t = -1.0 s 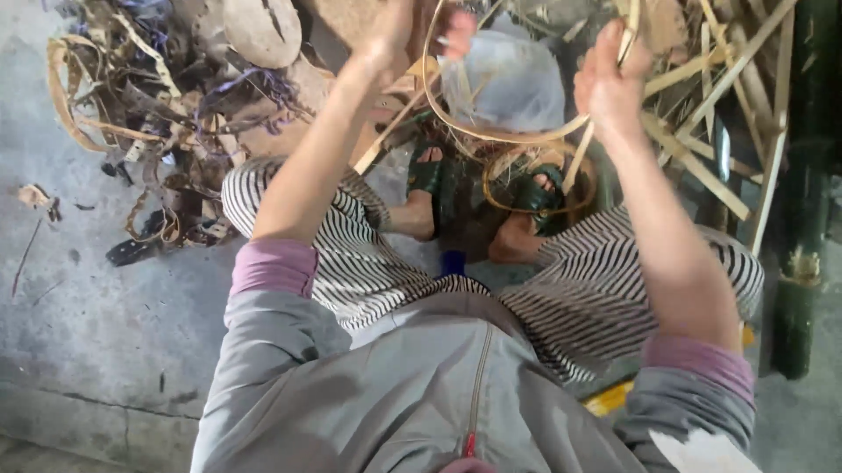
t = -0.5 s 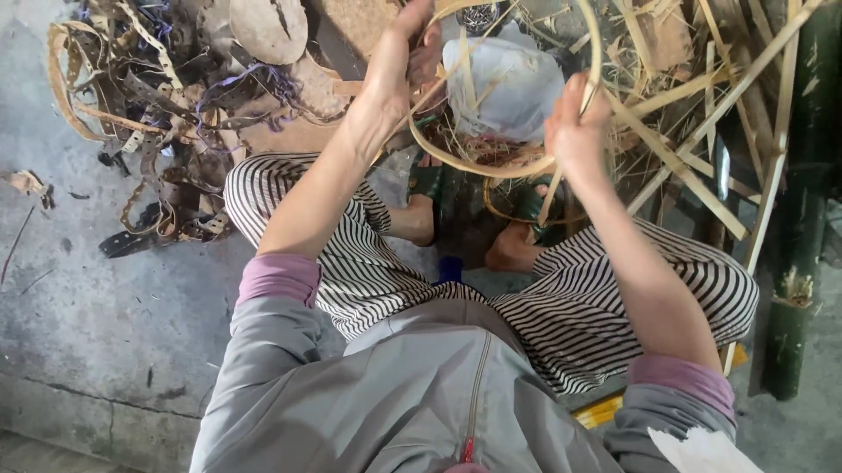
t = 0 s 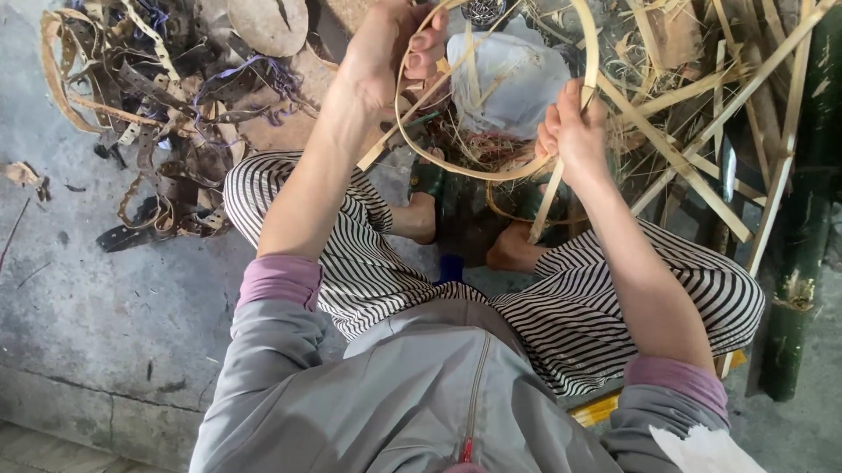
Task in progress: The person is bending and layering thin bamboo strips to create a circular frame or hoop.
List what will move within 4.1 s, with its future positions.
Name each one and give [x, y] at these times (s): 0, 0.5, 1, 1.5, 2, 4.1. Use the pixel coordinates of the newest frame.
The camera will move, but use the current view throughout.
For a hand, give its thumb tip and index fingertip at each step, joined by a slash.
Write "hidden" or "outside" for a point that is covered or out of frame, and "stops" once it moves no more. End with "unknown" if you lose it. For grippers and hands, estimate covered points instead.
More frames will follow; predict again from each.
thin curved bamboo strip: [489, 175] [534, 131] [536, 129] [495, 175] [495, 207] [781, 55]
left hand: outside/[436, 29] outside outside/[477, 19] [495, 25]/outside outside/[469, 77] outside
right hand: [568, 82]/[556, 99] [635, 60]/[603, 85] [641, 61]/[625, 60] [578, 84]/[568, 100] [588, 96]/[576, 115] [779, 69]/[751, 60]

